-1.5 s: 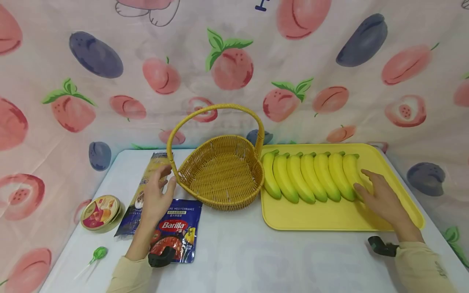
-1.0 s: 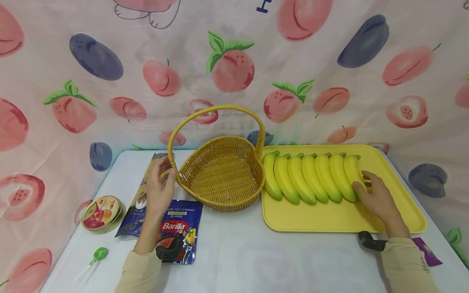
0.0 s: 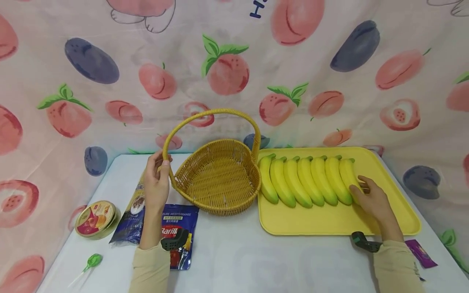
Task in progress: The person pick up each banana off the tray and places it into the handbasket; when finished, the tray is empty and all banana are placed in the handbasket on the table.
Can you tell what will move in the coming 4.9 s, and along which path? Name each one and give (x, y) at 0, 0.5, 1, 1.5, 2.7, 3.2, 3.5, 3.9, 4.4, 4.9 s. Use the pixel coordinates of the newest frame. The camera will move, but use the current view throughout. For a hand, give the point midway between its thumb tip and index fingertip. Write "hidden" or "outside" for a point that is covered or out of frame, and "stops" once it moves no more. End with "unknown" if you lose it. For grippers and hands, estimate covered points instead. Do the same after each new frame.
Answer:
yellow banana: (349, 177) (349, 176) (350, 173) (348, 170) (321, 171) (300, 175) (280, 183) (263, 187) (241, 180) (220, 173)
right hand: (356, 179) (356, 179) (355, 179) (352, 179) (326, 180) (307, 184) (289, 191) (270, 195) (248, 187) (227, 178)

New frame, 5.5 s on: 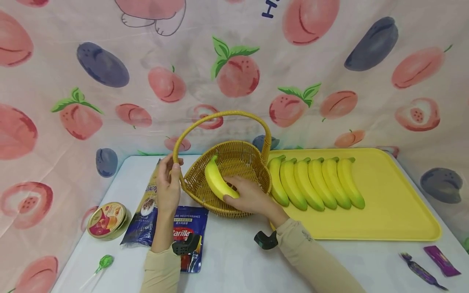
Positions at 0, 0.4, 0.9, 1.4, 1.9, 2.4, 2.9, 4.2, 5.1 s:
yellow banana: (217, 181) (210, 187) (208, 193) (208, 195) (209, 196) (214, 198) stops
right hand: (224, 187) (217, 194) (214, 196) (214, 197) (216, 195) (224, 187) (245, 180) (306, 174) (350, 175)

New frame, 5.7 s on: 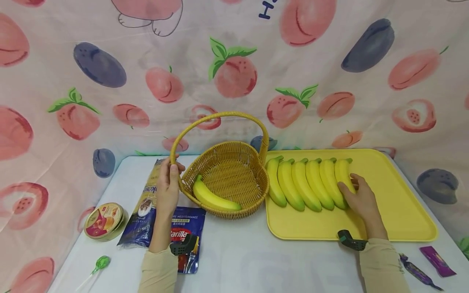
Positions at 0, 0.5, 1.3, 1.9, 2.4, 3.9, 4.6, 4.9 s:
yellow banana: (344, 179) (344, 177) (333, 173) (322, 172) (301, 177) (240, 181) (221, 179) (218, 185)
right hand: (346, 177) (348, 176) (338, 172) (326, 174) (308, 180) (248, 184) (229, 182) (226, 186)

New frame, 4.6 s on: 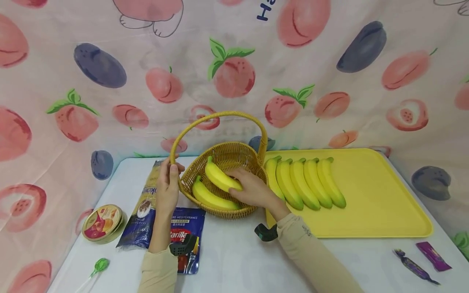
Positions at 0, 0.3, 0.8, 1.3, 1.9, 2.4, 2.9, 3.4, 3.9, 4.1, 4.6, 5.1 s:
yellow banana: (221, 178) (218, 184) (215, 186) (218, 187) (221, 190) stops
yellow banana: (328, 182) (328, 182) (328, 182) (328, 182) (328, 182) (328, 182) (328, 182) (328, 182) (327, 177) (328, 177) (326, 176) (326, 173)
right hand: (229, 181) (226, 185) (222, 187) (226, 183) (258, 174) (284, 172) (311, 168) (324, 173) (328, 177) (329, 180) (330, 178) (329, 175)

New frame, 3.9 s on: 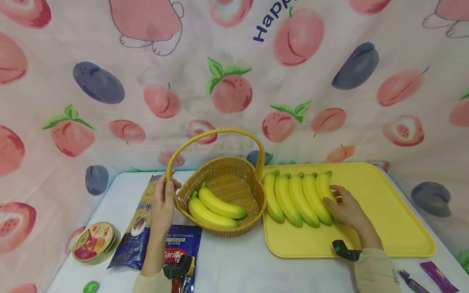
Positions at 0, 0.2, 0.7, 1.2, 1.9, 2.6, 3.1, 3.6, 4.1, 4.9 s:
yellow banana: (325, 193) (326, 193) (325, 192) (325, 189) (312, 187) (297, 184) (281, 194) (271, 197) (251, 192) (226, 182)
right hand: (327, 191) (328, 193) (328, 192) (328, 189) (316, 186) (303, 187) (289, 197) (282, 203) (260, 199) (235, 186)

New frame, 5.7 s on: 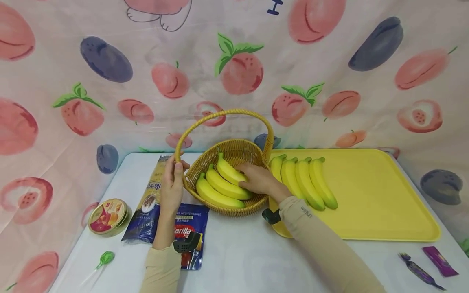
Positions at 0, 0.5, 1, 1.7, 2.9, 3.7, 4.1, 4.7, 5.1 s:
yellow banana: (320, 182) (320, 182) (320, 182) (320, 182) (320, 182) (320, 182) (320, 182) (329, 187) (328, 186)
right hand: (237, 175) (236, 177) (236, 176) (250, 169) (295, 170) (330, 174) (325, 175) stops

